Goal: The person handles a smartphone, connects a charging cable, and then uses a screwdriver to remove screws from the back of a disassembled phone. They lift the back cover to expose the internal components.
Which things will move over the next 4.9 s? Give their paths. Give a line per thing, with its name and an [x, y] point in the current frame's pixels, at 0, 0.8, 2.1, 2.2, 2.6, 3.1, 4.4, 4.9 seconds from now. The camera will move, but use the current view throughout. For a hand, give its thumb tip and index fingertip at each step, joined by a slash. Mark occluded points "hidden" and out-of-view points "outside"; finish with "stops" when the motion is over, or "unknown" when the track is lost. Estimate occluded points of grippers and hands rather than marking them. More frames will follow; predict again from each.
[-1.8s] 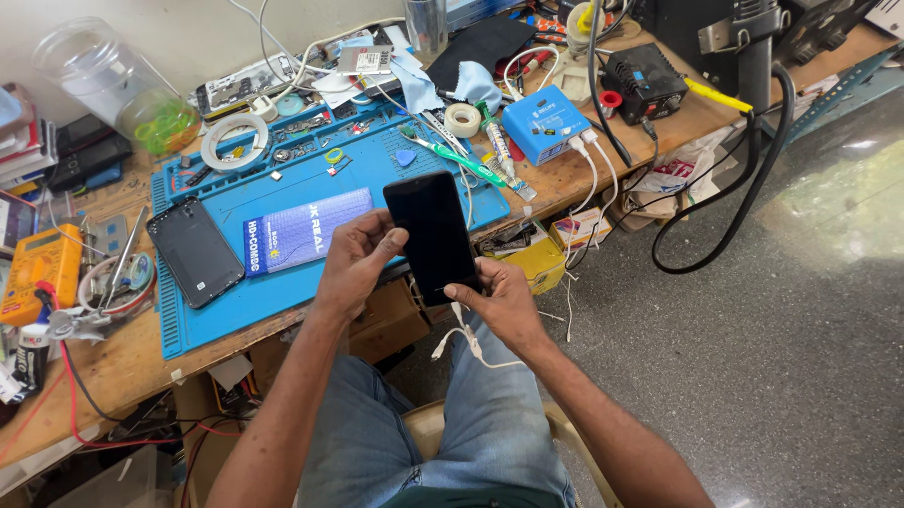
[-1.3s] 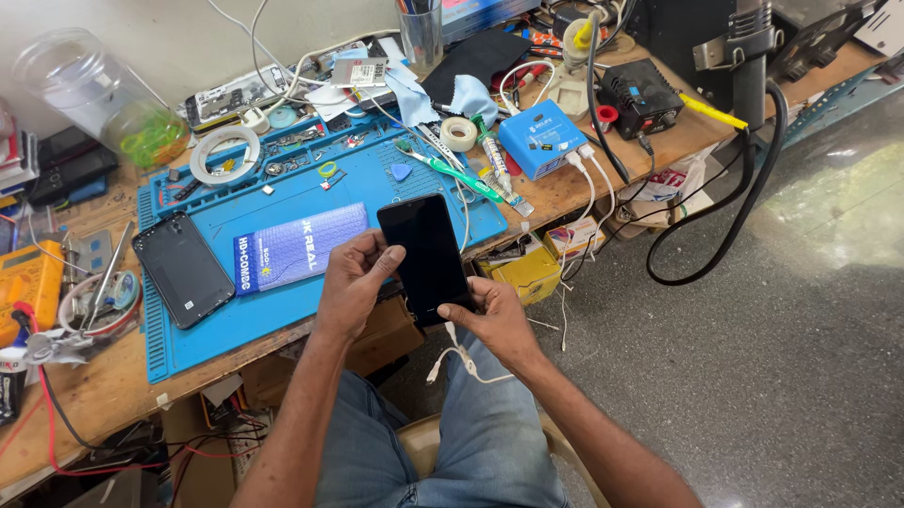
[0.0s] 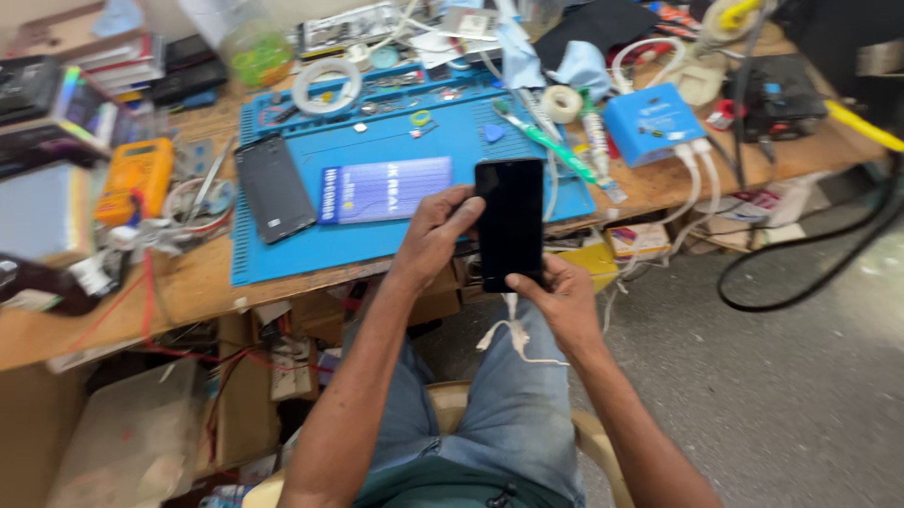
black vivo smartphone: [510, 226] [500, 227] [500, 228] [500, 227] [500, 228] [501, 228] [457, 195] [304, 150]
white charging cable: [517, 334] [511, 336] [512, 339] [511, 339] [512, 339] [511, 338] [503, 314] [610, 315]
left hand: [479, 201]/[488, 210] [470, 203]/[483, 213] [469, 203]/[482, 213] [468, 202]/[483, 212] [470, 202]/[482, 211] [470, 202]/[482, 214] [450, 232]/[433, 208] [338, 201]/[327, 191]
right hand: [510, 280]/[509, 265] [501, 281]/[500, 266] [500, 282]/[499, 265] [499, 281]/[499, 265] [501, 281]/[500, 265] [502, 282]/[501, 267] [499, 279]/[489, 284] [598, 292]/[601, 269]

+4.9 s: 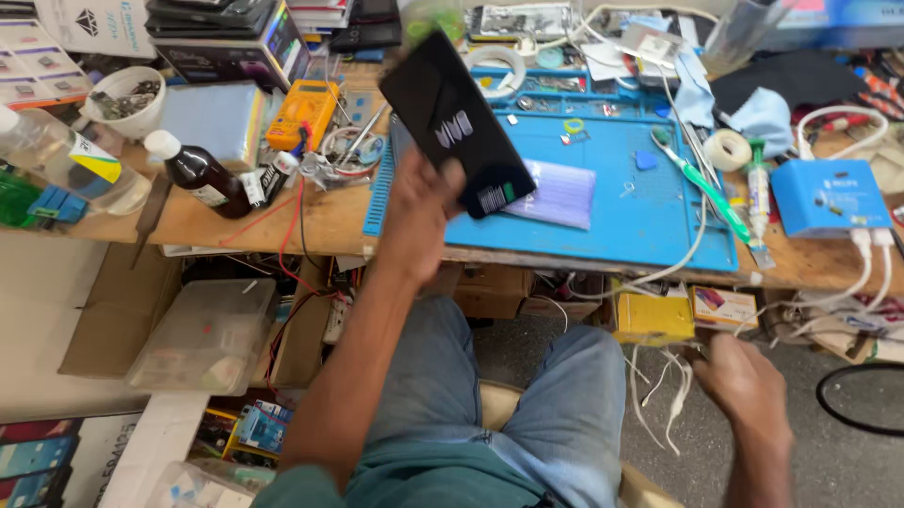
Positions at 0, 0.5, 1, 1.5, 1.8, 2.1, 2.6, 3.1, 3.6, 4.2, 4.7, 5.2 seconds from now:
black vivo smartphone: [456, 127] [594, 192] [526, 184] [529, 192] [529, 192] [529, 192] [529, 192] [528, 204] [536, 192] stops
white charging cable: [681, 374] [652, 374] stops
light blue cloth: [760, 117] [760, 117] [760, 117] [760, 117] [760, 117] [760, 117] [760, 117] [760, 117] [760, 117] [778, 112] [790, 108] [718, 101]
left hand: [464, 182]/[455, 170] [558, 291]/[541, 226] [389, 382]/[370, 340] [322, 486]/[317, 477] [328, 483]/[320, 502] [334, 410]/[325, 413] [439, 250]/[446, 214] [459, 256]/[465, 193] [480, 250]/[484, 190] [475, 258]/[478, 192] [490, 257]/[487, 179] [489, 241]/[486, 164]
right hand: [676, 347]/[685, 326] [626, 237]/[628, 217] [596, 245]/[592, 211] outside outside outside/[698, 504] [578, 297]/[607, 230] [563, 260]/[566, 188] [790, 192]/[793, 177] [737, 160]/[735, 153] [877, 125]/[868, 118] [801, 107]/[836, 81]

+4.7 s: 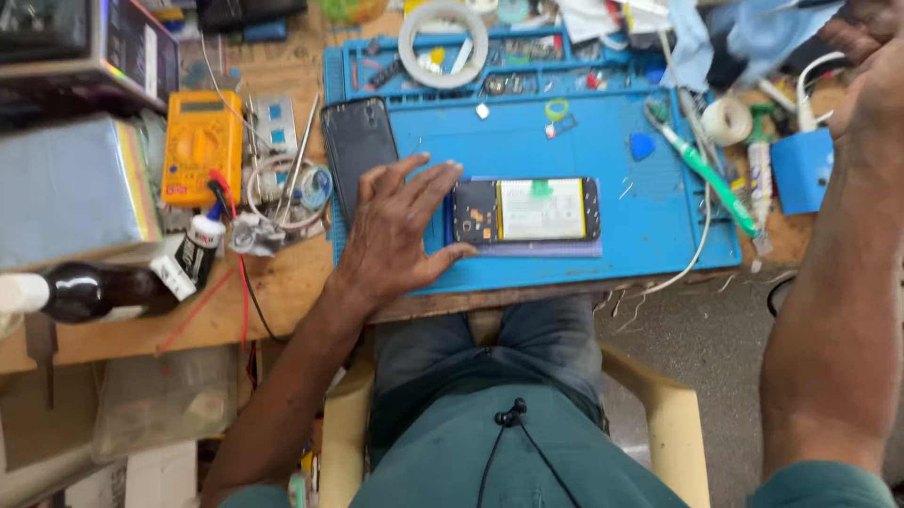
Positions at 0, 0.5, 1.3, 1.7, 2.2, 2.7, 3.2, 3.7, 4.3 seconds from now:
black precision screwdriver: hidden [814, 45] [632, 170] [574, 192] [537, 201] [523, 190] [535, 183] [532, 193] [529, 192]
light blue cloth: [774, 31] [719, 59] [688, 80] stops
left hand: [471, 256]/[453, 170] [468, 241]/[451, 156] [472, 247]/[467, 155] [478, 247]/[472, 160] [483, 248]/[473, 159] [530, 218]/[538, 131] [528, 216]/[539, 135] [521, 224]/[539, 145] [512, 224]/[530, 166]
right hand: [853, 37]/[843, 27] [798, 48]/[842, 16] [613, 175]/[703, 124] [547, 206]/[611, 158] [516, 218]/[539, 166] [519, 206]/[514, 157] [520, 200]/[525, 154] [521, 210]/[519, 151] [522, 213]/[524, 157]

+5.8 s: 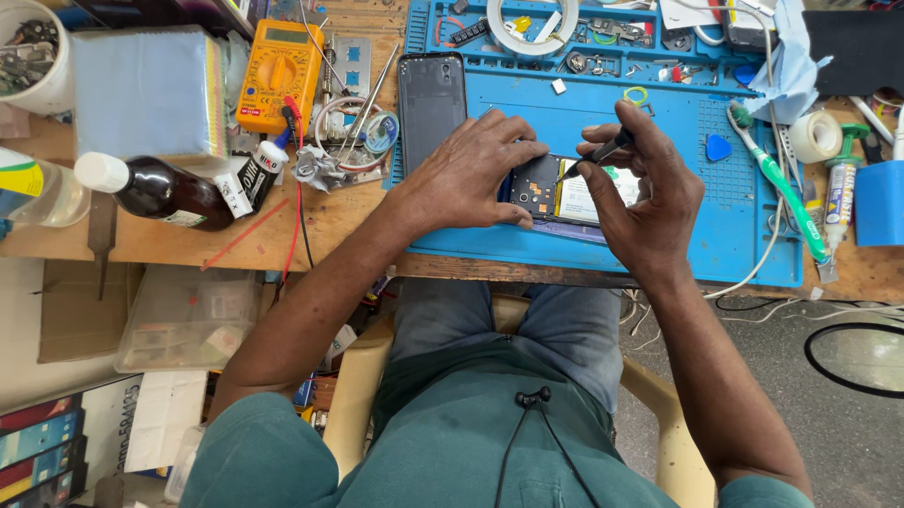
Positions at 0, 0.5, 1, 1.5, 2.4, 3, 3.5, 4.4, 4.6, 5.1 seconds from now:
black precision screwdriver: [597, 154] [597, 149] [594, 146] [589, 130] [589, 138] [605, 146] [625, 130] [617, 122] [613, 122] [589, 113]
left hand: [527, 235]/[544, 148] [529, 238]/[542, 152] [540, 200]/[568, 122] [571, 162]/[594, 75] [580, 173]/[599, 88] [540, 149]/[546, 136] [553, 165]/[550, 156] [536, 177]/[530, 149] [540, 185]/[532, 154] [540, 185]/[530, 155]
right hand: [582, 166]/[622, 106] [565, 166]/[607, 110] [573, 158]/[588, 85] [567, 158]/[581, 79] [563, 164]/[586, 96] [584, 174]/[635, 86] [601, 149]/[697, 70] [594, 136]/[666, 76] [588, 134]/[650, 75] [571, 131]/[599, 62]

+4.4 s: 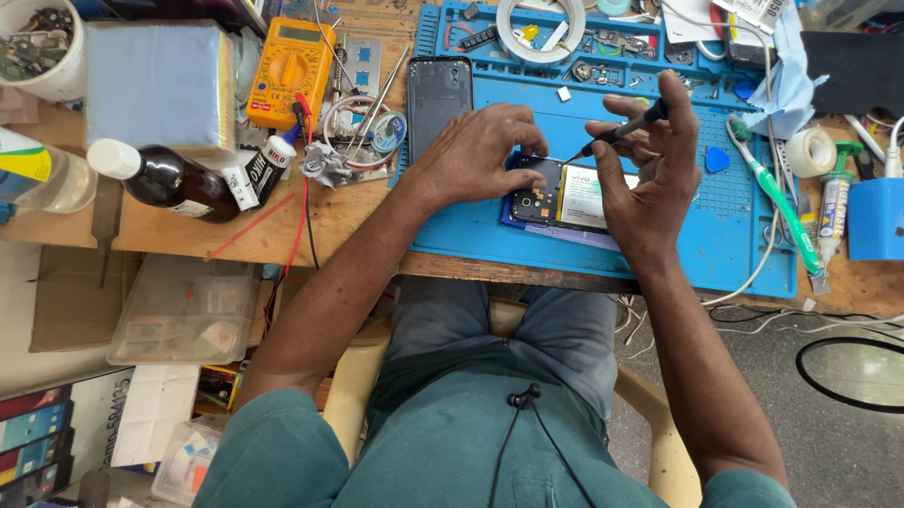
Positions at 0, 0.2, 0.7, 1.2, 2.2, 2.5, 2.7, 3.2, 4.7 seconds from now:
black precision screwdriver: [619, 131] [615, 131] [592, 122] [589, 126] [614, 132] [615, 134] [615, 136] [630, 130] [638, 123]
left hand: [538, 183]/[533, 156] [541, 191]/[534, 160] [541, 191]/[532, 161] [539, 189]/[546, 156] [593, 165]/[609, 96] [594, 170]/[612, 99] [602, 172]/[609, 103] [572, 160]/[589, 124] [531, 169]/[537, 139]
right hand: [596, 144]/[668, 88] [590, 142]/[653, 86] [574, 139]/[603, 72] [573, 142]/[587, 64] [591, 152]/[626, 87] [596, 158]/[641, 85] [601, 158]/[648, 85] [589, 152]/[672, 75] [610, 147]/[699, 89]

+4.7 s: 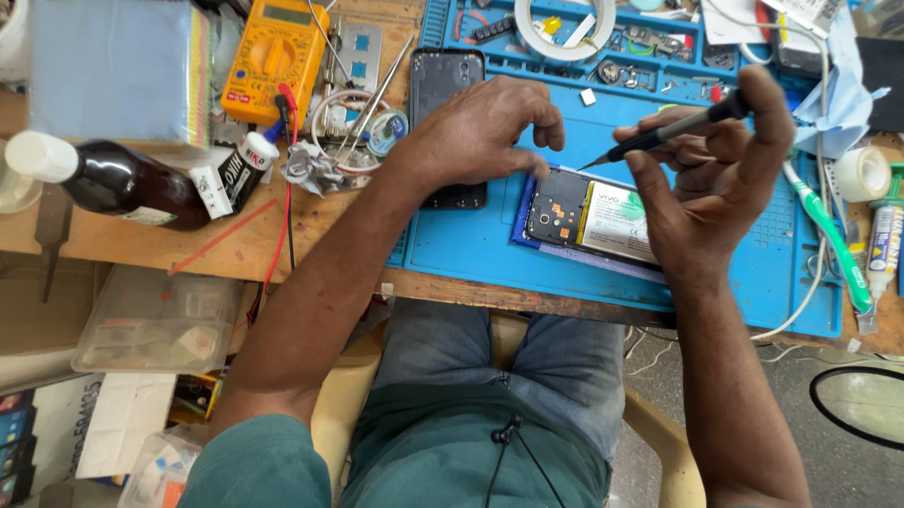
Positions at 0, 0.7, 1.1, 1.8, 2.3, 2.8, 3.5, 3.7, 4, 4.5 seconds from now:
black precision screwdriver: [667, 133] [611, 133] [588, 121] [585, 121] [592, 119] [592, 119] [602, 114] [622, 103] [662, 82] [598, 131]
left hand: [542, 177]/[550, 145] [524, 254]/[543, 165] [534, 250]/[555, 156] [535, 248]/[575, 129] [572, 158]/[599, 79] [577, 159]/[605, 74] [549, 156]/[568, 116] [544, 162]/[549, 141] [550, 142]/[547, 133] [516, 215]/[545, 153]
right hand: [632, 158]/[744, 98] [577, 154]/[646, 87] [574, 141]/[612, 67] [571, 142]/[602, 58] [574, 151]/[610, 67] [575, 144]/[618, 66] [580, 138]/[640, 52] [592, 124]/[676, 40] [624, 102]/[734, 25] [577, 147]/[628, 70]

